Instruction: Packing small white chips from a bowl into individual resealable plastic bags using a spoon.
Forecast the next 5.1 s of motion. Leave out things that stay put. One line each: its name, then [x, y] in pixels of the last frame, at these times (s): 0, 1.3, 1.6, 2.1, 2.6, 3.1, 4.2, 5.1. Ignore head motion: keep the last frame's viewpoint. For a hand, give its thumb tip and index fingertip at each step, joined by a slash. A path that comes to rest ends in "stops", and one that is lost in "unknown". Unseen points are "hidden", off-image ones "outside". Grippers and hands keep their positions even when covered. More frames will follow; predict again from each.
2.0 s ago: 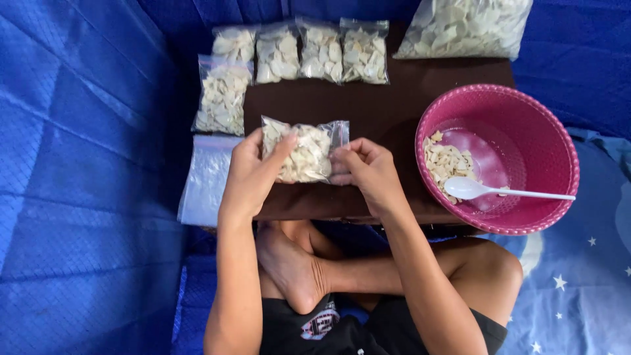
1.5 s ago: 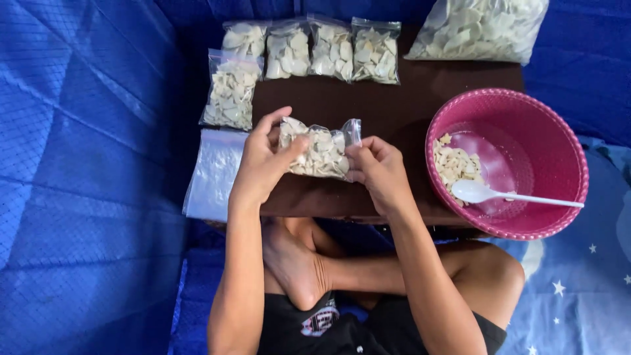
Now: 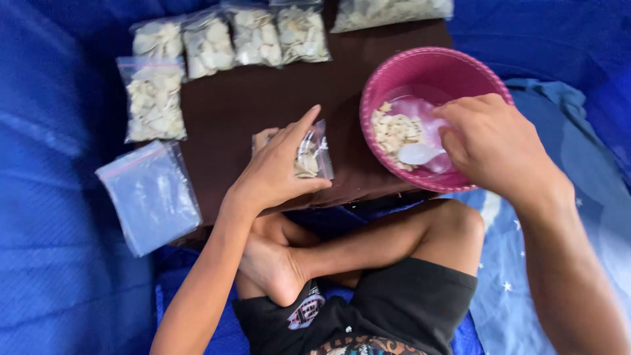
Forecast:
white plastic spoon: [432, 153] [432, 132] [453, 128] [453, 128] [444, 131] [440, 123] [458, 131] [378, 129]
left hand: [322, 190]/[316, 110] [325, 187]/[312, 132] [322, 189]/[305, 126] [312, 188]/[307, 112] [316, 180]/[314, 111] [319, 177]/[309, 105] [317, 177]/[306, 98] [320, 176]/[300, 96]
right hand: [448, 136]/[440, 114] [423, 115]/[422, 104] [326, 141]/[321, 136] [352, 156]/[347, 158] [456, 146]/[452, 124] [458, 130]/[450, 121] [478, 129]/[475, 130] [403, 133]/[389, 124]

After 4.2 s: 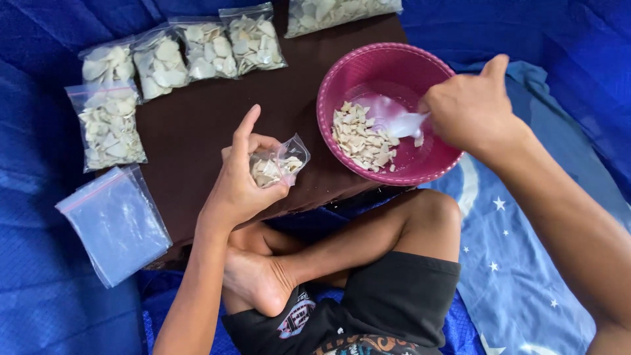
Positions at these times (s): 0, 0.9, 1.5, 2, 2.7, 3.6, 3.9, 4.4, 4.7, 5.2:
small zip bag of white chips: [275, 168] [276, 168] [256, 159] [220, 173] [230, 164] [232, 164] [222, 150] [229, 136] [227, 159] [218, 165]
white plastic spoon: [416, 120] [331, 132] [387, 126] [371, 140] stops
left hand: [283, 187]/[256, 110] [285, 185]/[249, 109] [257, 172]/[258, 137] [177, 158]/[209, 136] [225, 169]/[186, 134] [227, 164]/[210, 135] [216, 151]/[207, 140] [239, 173]/[197, 139] [194, 172]/[157, 153] [192, 167]/[147, 147]
right hand: [435, 117]/[433, 118] [356, 132]/[343, 124] [409, 127]/[402, 106] [229, 175]/[235, 134] [218, 161]/[229, 128] [227, 139]/[223, 125] [226, 166]/[229, 137] [232, 157]/[242, 131] [246, 148]/[251, 144] [254, 150]/[252, 153]

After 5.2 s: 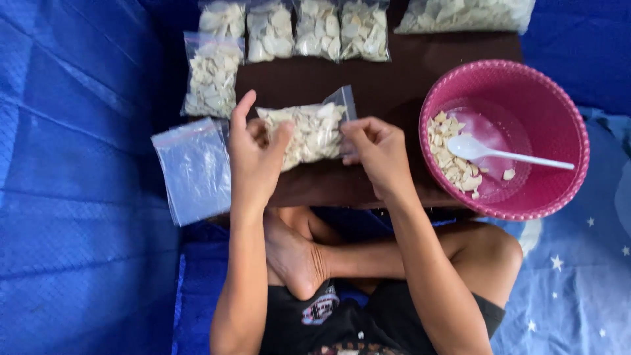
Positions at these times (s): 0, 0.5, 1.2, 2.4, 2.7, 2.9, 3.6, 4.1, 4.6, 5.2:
small zip bag of white chips: [309, 132] [308, 134] [316, 152] [329, 159] [326, 161] [326, 161] [326, 161] stops
left hand: [288, 127]/[253, 95] [289, 133]/[252, 85] [335, 105]/[344, 96] [306, 128]/[307, 124] [305, 125]/[307, 124] [304, 126]/[305, 123] [302, 128]/[304, 127] [309, 129]/[309, 128] [312, 131]/[313, 131] [313, 131]/[314, 129]
right hand: [344, 128]/[341, 130] [352, 132]/[346, 132] [347, 136]/[343, 136] [352, 116]/[362, 101] [346, 121]/[348, 116] [348, 121]/[348, 119] [350, 121]/[350, 121] [339, 125]/[339, 122] stops

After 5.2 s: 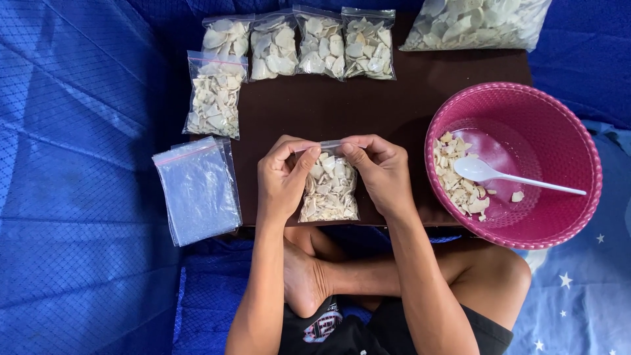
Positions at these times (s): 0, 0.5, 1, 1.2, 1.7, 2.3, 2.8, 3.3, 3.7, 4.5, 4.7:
small zip bag of white chips: [329, 183] [333, 176] [331, 173] [330, 170] [332, 169] [332, 169] [330, 170] [328, 163] [317, 141] [329, 147] [333, 142]
left hand: [318, 148]/[319, 147] [310, 144]/[323, 139] [316, 140]/[318, 136] [319, 135]/[319, 133] [316, 131]/[318, 131] [315, 131]/[320, 131] [313, 135]/[312, 131] [295, 124]/[310, 121] [327, 150]/[296, 121] [287, 141]/[280, 127] [285, 140]/[285, 129]
right hand: [340, 145]/[340, 141] [361, 134]/[347, 129] [346, 135]/[345, 130] [345, 131]/[340, 128] [346, 129]/[344, 127] [350, 126]/[345, 125] [351, 130]/[351, 127] [353, 129]/[355, 107] [321, 145]/[328, 122] [352, 134]/[352, 121] [346, 139]/[354, 131]

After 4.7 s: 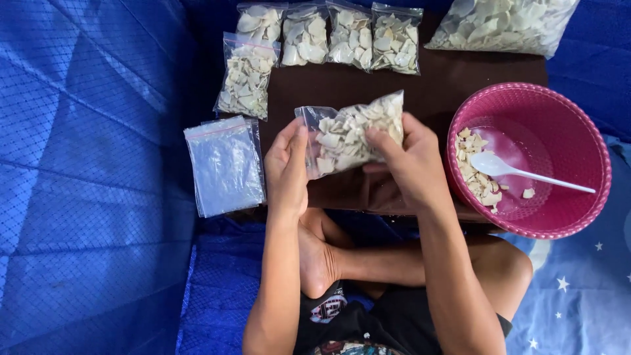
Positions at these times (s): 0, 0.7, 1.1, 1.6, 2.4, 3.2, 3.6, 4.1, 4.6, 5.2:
small zip bag of white chips: [350, 136] [362, 140] [343, 141] [333, 147] [290, 83] [275, 68] stops
empty clear zip bag: [224, 166] [224, 166] [224, 166] [224, 166] [224, 166] [224, 166] [224, 166] [230, 155] [230, 152] [227, 151]
left hand: [304, 131]/[303, 120] [359, 144]/[321, 110] [338, 135]/[317, 117] [304, 117]/[278, 94] [251, 92]/[236, 88] [201, 136]/[191, 134] [206, 133]/[202, 120] [215, 145]/[211, 128] [214, 145]/[196, 133] [213, 147]/[200, 135]
right hand: [365, 133]/[371, 126] [384, 133]/[396, 114] [354, 161]/[362, 140] [342, 142]/[346, 126] [297, 85]/[326, 62] [289, 95]/[286, 93] [246, 136]/[252, 126] [233, 139]/[227, 123] [236, 134]/[232, 126] [240, 133]/[233, 120]

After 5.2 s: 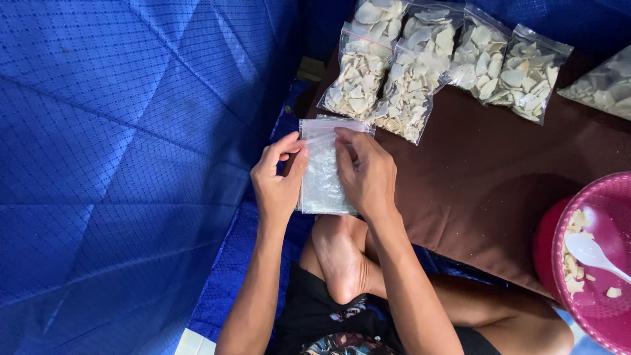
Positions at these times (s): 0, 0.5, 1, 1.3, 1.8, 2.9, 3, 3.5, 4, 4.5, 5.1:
empty clear zip bag: [329, 169] [330, 169] [328, 169] [328, 171] [360, 153] [197, 316] [187, 321] [171, 337] [189, 309] [256, 268] [415, 219]
left hand: [307, 151]/[299, 135] [305, 153]/[302, 142] [306, 148]/[293, 126] [302, 150]/[301, 133] [296, 153]/[293, 127] [148, 297]/[150, 275] [132, 307]/[157, 286] [91, 341]/[155, 321] [158, 281]/[163, 260] [231, 238]/[245, 226] [381, 176]/[399, 183]
right hand: [339, 146]/[337, 131] [338, 147]/[335, 132] [337, 148]/[333, 131] [346, 139]/[366, 111] [415, 142]/[411, 134] [192, 232]/[197, 242] [182, 240]/[187, 251] [168, 258]/[174, 272] [190, 239]/[185, 247] [262, 206]/[260, 211] [458, 168]/[447, 174]

